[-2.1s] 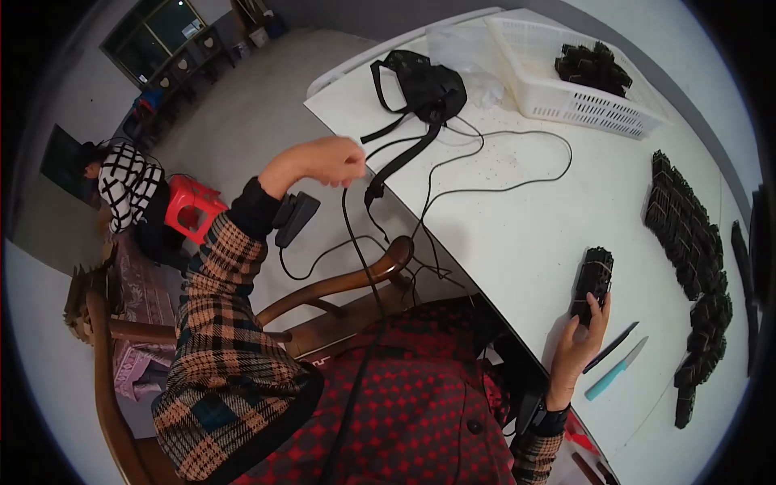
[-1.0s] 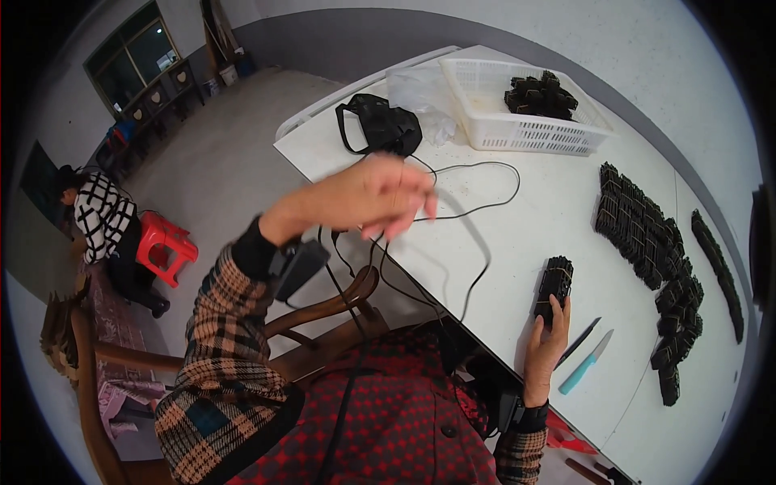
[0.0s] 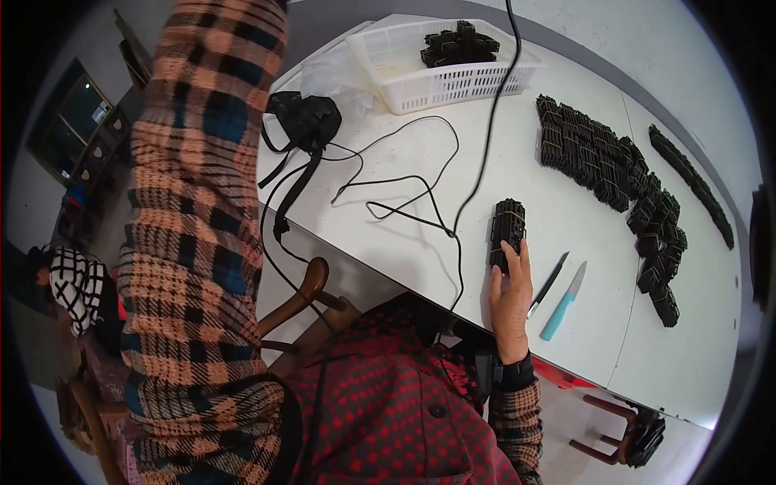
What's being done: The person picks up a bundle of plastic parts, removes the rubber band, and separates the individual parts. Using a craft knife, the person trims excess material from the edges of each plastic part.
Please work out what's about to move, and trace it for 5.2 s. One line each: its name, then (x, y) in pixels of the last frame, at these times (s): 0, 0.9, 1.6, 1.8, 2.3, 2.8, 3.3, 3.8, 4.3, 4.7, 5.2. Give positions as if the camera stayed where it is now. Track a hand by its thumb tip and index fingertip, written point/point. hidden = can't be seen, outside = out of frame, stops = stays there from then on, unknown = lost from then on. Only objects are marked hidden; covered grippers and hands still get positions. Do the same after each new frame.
bundle of black plastic parts: (508, 234) (508, 234) (508, 234) (508, 234) (508, 234) (508, 234) (508, 234) (508, 234) (502, 242) (537, 240) (547, 244)
thin black cable: (418, 194) (381, 207) (402, 204) (392, 203) (404, 206) (422, 195) (400, 190) (403, 200) (378, 183) (391, 166) (380, 177)
right hand: (501, 269)/(507, 242) (512, 266)/(515, 241) (328, 377)/(307, 363) (329, 385)/(310, 377) (328, 387)/(313, 385) (360, 382)/(335, 363) (507, 317)/(500, 309) (500, 278)/(527, 250) (498, 266)/(523, 259) (527, 270)/(555, 261) (530, 278)/(567, 268)

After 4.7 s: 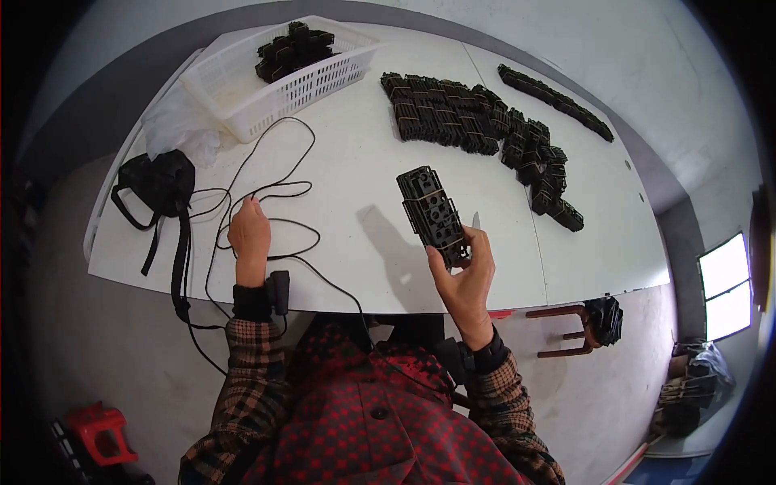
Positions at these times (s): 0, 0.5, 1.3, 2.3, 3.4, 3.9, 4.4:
bundle of black plastic parts: (433, 218) (444, 219) (354, 234) (388, 253) (435, 244) (420, 234) (411, 228)
yellow rubber band: hidden hidden (364, 264) (386, 290) (430, 278) (421, 267) (414, 257)
yellow rubber band: hidden hidden (346, 203) (390, 229) (436, 224) (420, 208) (410, 197)
thin black cable: (261, 196) (261, 217) stops
left hand: (251, 203)/(246, 204) (298, 259)/(297, 205) (318, 205)/(373, 210) (378, 233)/(409, 238) (441, 256)/(439, 223) (422, 241)/(429, 218) (392, 213)/(428, 211)
right hand: (433, 248)/(456, 229) (440, 255)/(471, 233) (385, 287)/(387, 255) (406, 281)/(406, 276) (442, 265)/(439, 262) (441, 261)/(440, 257) (433, 262)/(436, 257)

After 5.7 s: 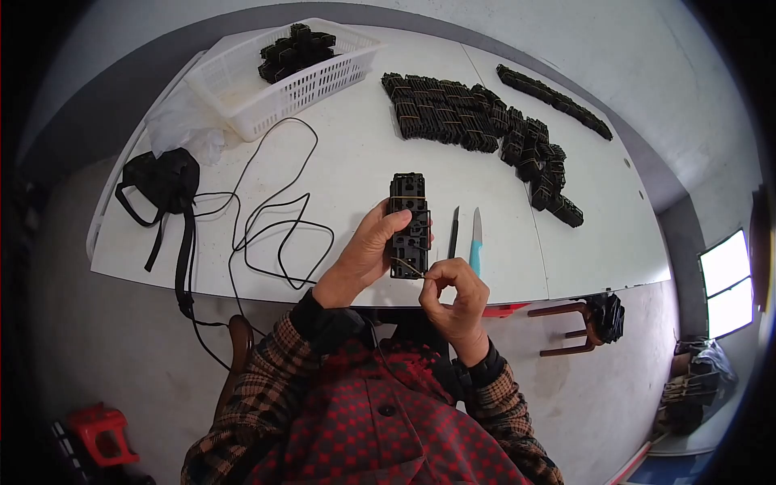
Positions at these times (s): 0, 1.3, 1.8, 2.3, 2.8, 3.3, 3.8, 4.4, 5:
bundle of black plastic parts: (409, 226) (393, 242) (396, 257) (396, 272) (353, 223) (387, 229) (392, 213) (380, 205) (362, 201)
yellow rubber band: (409, 267) hidden hidden hidden (375, 288) stops
yellow rubber band: (407, 198) (407, 216) (412, 231) (431, 234) (420, 245) (412, 254) (406, 261) stops
left hand: (409, 211)/(419, 205) (383, 220)/(423, 233) (401, 237)/(429, 242) (409, 262)/(415, 263) (363, 211)/(378, 207) (395, 210)/(393, 208) (387, 201)/(392, 194) (374, 196)/(378, 192) (356, 190)/(340, 182)
right hand: (430, 279)/(433, 276) (435, 231)/(434, 220) (435, 237)/(436, 235) (438, 207)/(442, 212) (425, 240)/(430, 244) (400, 236)/(407, 220) (397, 238)/(412, 201) (378, 224)/(402, 205) (387, 211)/(410, 193)

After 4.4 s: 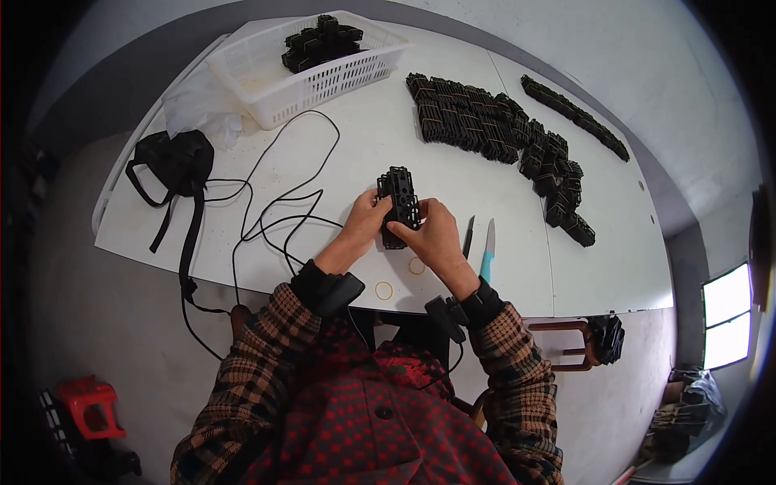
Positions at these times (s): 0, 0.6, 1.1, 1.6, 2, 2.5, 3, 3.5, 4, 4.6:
bundle of black plastic parts: (398, 206) (379, 200) (377, 194) stops
black plastic frame part: hidden (410, 190) (423, 198) (428, 209) (428, 209) (425, 216) stops
left hand: (392, 196)/(396, 192) (373, 188)/(358, 178) (396, 191)/(393, 184) (418, 208)/(419, 209) (417, 209)/(419, 210) (412, 212)/(414, 217) (407, 214)/(410, 219) stops
right hand: (394, 226)/(419, 208) (404, 213)/(430, 197) (418, 229)/(445, 205) (435, 243)/(455, 204) (457, 241)/(459, 214) (470, 236)/(456, 224) (497, 232)/(463, 225) (496, 234)/(460, 229) (496, 232)/(464, 228) (486, 233)/(460, 228)

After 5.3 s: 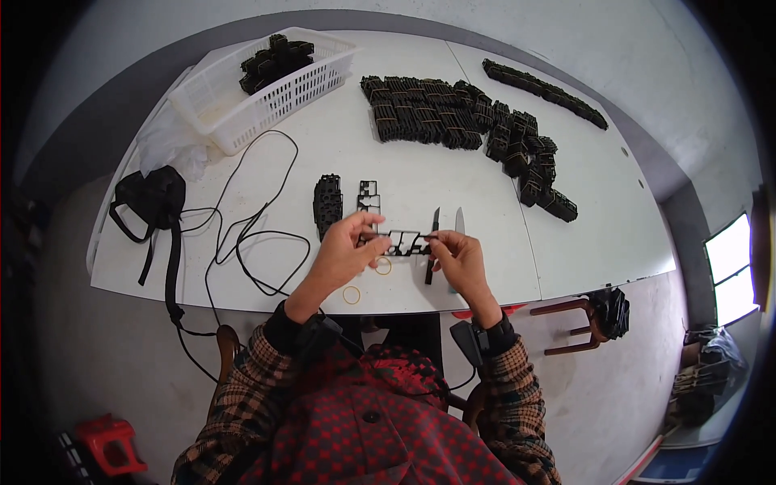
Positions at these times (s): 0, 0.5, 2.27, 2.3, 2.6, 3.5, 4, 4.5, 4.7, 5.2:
black plastic frame part: (395, 244) (395, 257) (403, 241) (403, 241) (404, 240) (407, 241) stops
black craft knife: (433, 246) (433, 246) (445, 254) (445, 254) (445, 255) (449, 254) (444, 250) stops
left hand: (382, 239)/(383, 227) (395, 259)/(393, 263) (400, 242)/(398, 246) (400, 242)/(398, 246) (400, 242)/(397, 246) (400, 243)/(399, 245) stops
right hand: (432, 241)/(425, 239) (432, 246)/(426, 244) (467, 273)/(459, 265) (467, 272)/(460, 264) (467, 272)/(459, 262) (471, 276)/(468, 263) (463, 270)/(462, 257) stops

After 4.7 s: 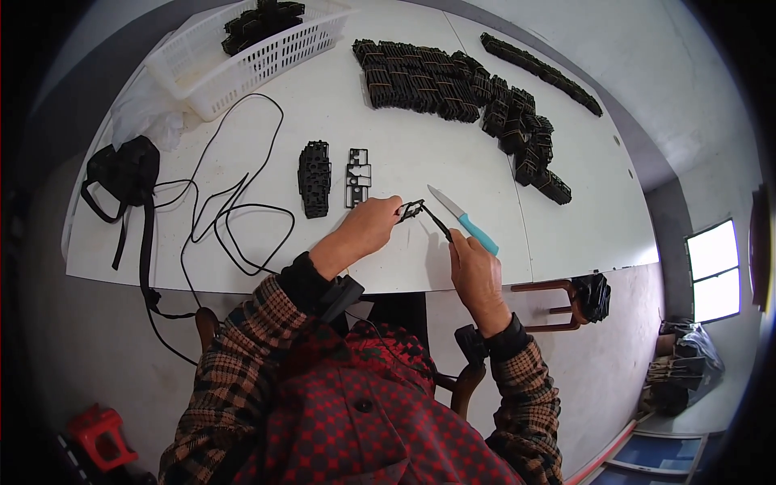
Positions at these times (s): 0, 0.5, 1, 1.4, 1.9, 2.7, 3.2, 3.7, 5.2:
black plastic frame part: (401, 213) (404, 216) (399, 199) (409, 197) (413, 203) (407, 199) (409, 204) (409, 203) (417, 177)
black craft knife: (443, 229) (442, 230) (432, 236) (423, 245) (421, 248) (423, 247) (416, 248) (420, 248) (470, 237)
left hand: (396, 214)/(393, 213) (398, 216)/(393, 215) (396, 193)/(400, 187) (422, 180)/(414, 181) (429, 189)/(417, 191) (424, 187)/(409, 191) (425, 190)/(411, 191) (426, 191)/(412, 192) (434, 156)/(435, 162)
right hand: (453, 246)/(455, 233) (452, 248)/(453, 238) (446, 251)/(445, 241) (439, 261)/(434, 246) (433, 262)/(429, 252) (435, 263)/(428, 248) (432, 270)/(430, 256) (432, 265)/(429, 252) (455, 259)/(445, 256)

